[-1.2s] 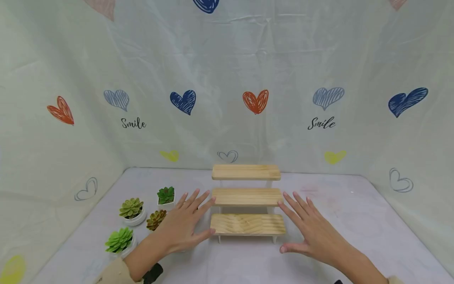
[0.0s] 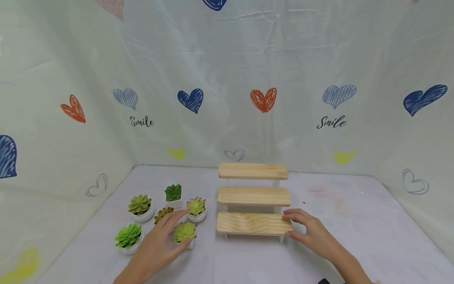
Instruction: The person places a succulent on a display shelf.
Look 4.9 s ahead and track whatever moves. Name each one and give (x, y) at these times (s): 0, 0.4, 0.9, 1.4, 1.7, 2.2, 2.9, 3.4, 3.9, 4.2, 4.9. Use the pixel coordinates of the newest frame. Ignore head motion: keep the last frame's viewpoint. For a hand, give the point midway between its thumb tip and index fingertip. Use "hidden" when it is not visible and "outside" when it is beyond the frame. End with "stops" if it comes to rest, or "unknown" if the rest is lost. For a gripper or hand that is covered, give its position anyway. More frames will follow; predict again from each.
pale green succulent in square white pot: (185, 235) (185, 235) (185, 235) (185, 236) (187, 236) (191, 235) (212, 220) (233, 216) (252, 217) (260, 217) (270, 219)
left hand: (187, 228) (178, 234) (178, 236) (180, 239) (181, 238) (185, 237) (206, 223) (229, 218) (248, 220) (254, 219) (265, 223)

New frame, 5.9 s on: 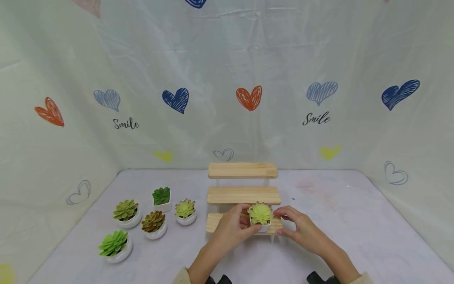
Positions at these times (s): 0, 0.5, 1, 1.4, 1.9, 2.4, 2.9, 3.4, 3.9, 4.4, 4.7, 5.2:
bright green succulent in round white pot: (116, 246) (116, 246) (116, 246) (116, 246) (116, 246) (116, 246) (115, 246) (115, 246) (129, 236) (167, 225) (190, 222) (223, 217)
left hand: (255, 219) (243, 209) (190, 210) (134, 221) (101, 237) (100, 248) (108, 252) (109, 252) (123, 240) (166, 230) (189, 227) (221, 221)

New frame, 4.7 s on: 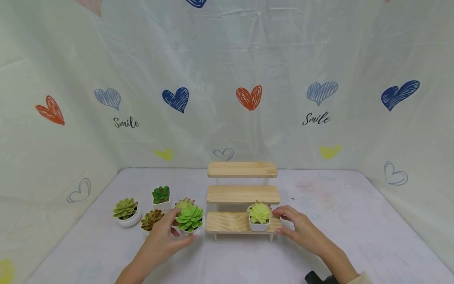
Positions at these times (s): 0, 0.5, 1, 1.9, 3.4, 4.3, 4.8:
bright green succulent in round white pot: (189, 221) (223, 216) (229, 215) stops
left hand: (189, 226) (220, 220) (225, 217) (220, 217) (142, 221) (148, 226) (149, 225)

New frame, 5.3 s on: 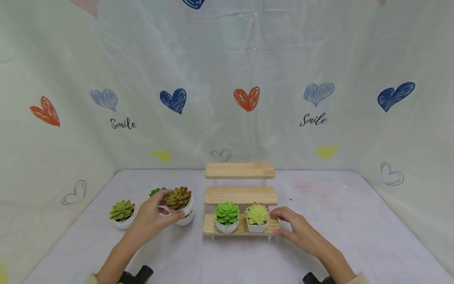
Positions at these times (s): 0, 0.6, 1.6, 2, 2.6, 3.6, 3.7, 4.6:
reddish-brown succulent in round white pot: (179, 202) (228, 185) (254, 187) stops
left hand: (176, 203) (225, 188) (250, 189) (248, 189) (211, 189) (124, 198) (119, 201) (115, 215)

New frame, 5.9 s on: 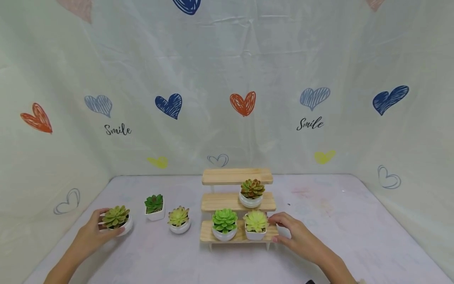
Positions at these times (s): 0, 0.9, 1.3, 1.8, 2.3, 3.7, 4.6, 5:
olive green succulent in round white pot: (118, 221) (140, 204) (169, 196) (203, 193) (217, 192) (223, 192) stops
left hand: (111, 220) (136, 204) (165, 195) (200, 191) (214, 192) (205, 189) (146, 194) (139, 204)

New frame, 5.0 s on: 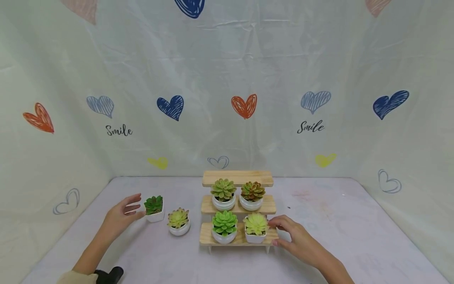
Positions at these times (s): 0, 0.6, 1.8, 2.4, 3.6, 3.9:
dark green succulent in square white pot: (154, 209) (155, 209) (170, 177) (221, 162) (250, 167) (250, 167)
left hand: (139, 205) (143, 212) (161, 180) (213, 162) (241, 166) (232, 164)

